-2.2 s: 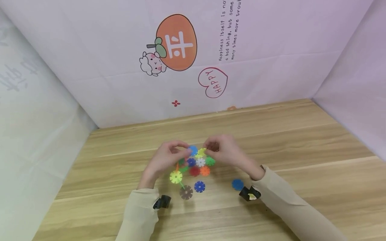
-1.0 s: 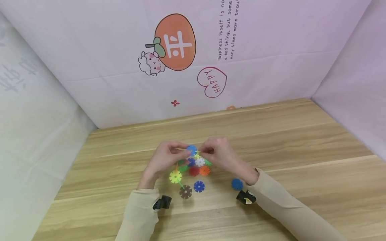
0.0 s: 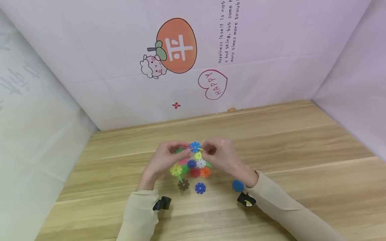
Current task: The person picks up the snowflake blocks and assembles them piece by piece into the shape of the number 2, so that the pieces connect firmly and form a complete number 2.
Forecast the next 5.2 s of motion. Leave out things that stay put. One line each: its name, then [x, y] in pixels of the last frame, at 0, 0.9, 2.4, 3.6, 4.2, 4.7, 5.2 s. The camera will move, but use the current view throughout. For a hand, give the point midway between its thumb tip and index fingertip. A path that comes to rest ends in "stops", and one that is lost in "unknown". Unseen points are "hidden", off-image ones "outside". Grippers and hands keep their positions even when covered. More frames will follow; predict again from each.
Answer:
multicolored snowflake block chain: [177, 163] [179, 171] [179, 168] [174, 167] [175, 169] [173, 170] [175, 173]
yellow snowflake block: [201, 150] [198, 154] [195, 153] [193, 153] [193, 155] [192, 154] [195, 154]
light blue snowflake block: [238, 185] [238, 185] [229, 175] [202, 154] stops
right hand: [206, 152] [203, 157] [232, 173] [206, 153] stops

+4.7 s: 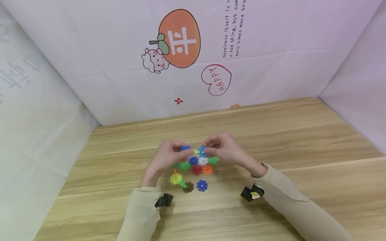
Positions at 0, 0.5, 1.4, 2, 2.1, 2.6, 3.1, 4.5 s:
multicolored snowflake block chain: [176, 168] [177, 171] [183, 177] [170, 174] stops
light blue snowflake block: [202, 152] [203, 151] [202, 153] [195, 156] [195, 156] [193, 155] [194, 155] [193, 150]
orange snowflake block: [207, 169] [207, 169] [207, 169] [207, 169] [207, 169] [205, 168] [206, 169] [203, 148]
right hand: [207, 150] [208, 150] [206, 150] [209, 168] [209, 169] [208, 170] [210, 171] [208, 149]

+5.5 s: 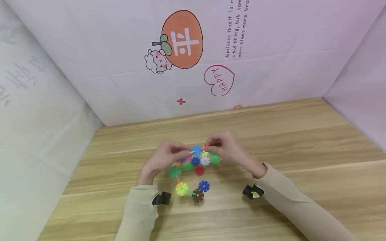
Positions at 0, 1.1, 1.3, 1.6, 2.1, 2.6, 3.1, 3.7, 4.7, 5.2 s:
multicolored snowflake block chain: [175, 172] [172, 171] [173, 174] [170, 176] [171, 177] [171, 178] [170, 178] [168, 175] [172, 175] [175, 173]
light green snowflake block: [215, 159] [215, 159] [215, 159] [215, 159] [215, 159] [213, 158] [215, 157] [209, 148] stops
right hand: [209, 150] [206, 152] [206, 153] [213, 153] [218, 161] [217, 161] [217, 161] [213, 149] [212, 148] [212, 145]

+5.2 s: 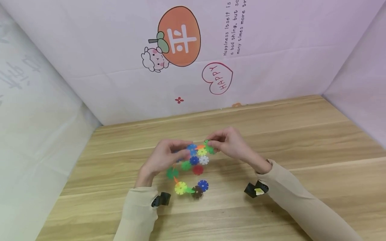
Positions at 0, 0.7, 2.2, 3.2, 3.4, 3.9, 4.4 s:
multicolored snowflake block chain: [173, 173] [171, 173] [171, 182] [171, 180] [170, 179] stops
light blue snowflake block: [192, 149] [192, 149] [186, 163] stops
orange snowflake block: [200, 147] [200, 149] hidden hidden hidden [193, 153] [194, 154]
light green snowflake block: [207, 145] [206, 145] [198, 150] stops
brown snowflake block: hidden hidden [218, 143] [218, 144] [211, 142] [206, 144] [206, 145]
right hand: [210, 144] [209, 145] [221, 146] [220, 145] [215, 142] [209, 144] [210, 146]

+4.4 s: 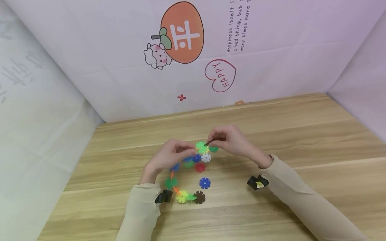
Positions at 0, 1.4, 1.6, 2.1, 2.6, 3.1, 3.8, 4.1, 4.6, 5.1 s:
light green snowflake block: [201, 147] [200, 143] [199, 143] [197, 144] [194, 143] [195, 143] [197, 144] [199, 146] stops
brown snowflake block: [209, 143] [207, 139] [206, 138] [204, 140] [200, 138] [201, 138] [204, 140] [206, 142] stops
dark green snowflake block: [214, 149] [214, 149] [214, 149] [214, 149] [211, 147] [214, 145] [215, 136] stops
left hand: [202, 151] [200, 149] [198, 149] [197, 149] [194, 148] [195, 148] [198, 149] stops
right hand: [213, 144] [211, 137] [214, 141] [218, 147] [215, 148] [218, 142] [217, 133] [216, 135] stops

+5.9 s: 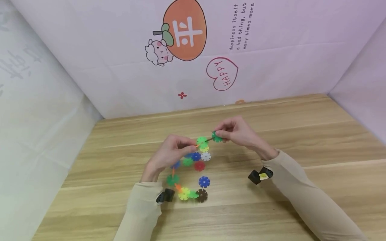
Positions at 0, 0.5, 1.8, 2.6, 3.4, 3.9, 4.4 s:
multicolored snowflake block chain: [174, 171] [176, 171] [178, 126] [180, 107] [189, 103] stops
yellow snowflake block: hidden hidden [187, 128] [185, 114] [193, 112] stops
light blue snowflake block: [189, 155] [192, 155] [195, 130] [190, 121] [196, 119] stops
orange snowflake block: hidden hidden [203, 133] [196, 129] stops
light green snowflake block: [202, 143] [204, 143] [211, 136] [201, 135] stops
brown snowflake block: [209, 140] [212, 141] hidden hidden [204, 144] stops
dark green snowflake block: [217, 137] [220, 138] [226, 142] [206, 149] [205, 151] stops
left hand: [201, 148] [204, 149] [204, 145] [203, 139] [211, 140] [211, 142] [211, 144]
right hand: [219, 133] [221, 135] [215, 132] [207, 136] stops

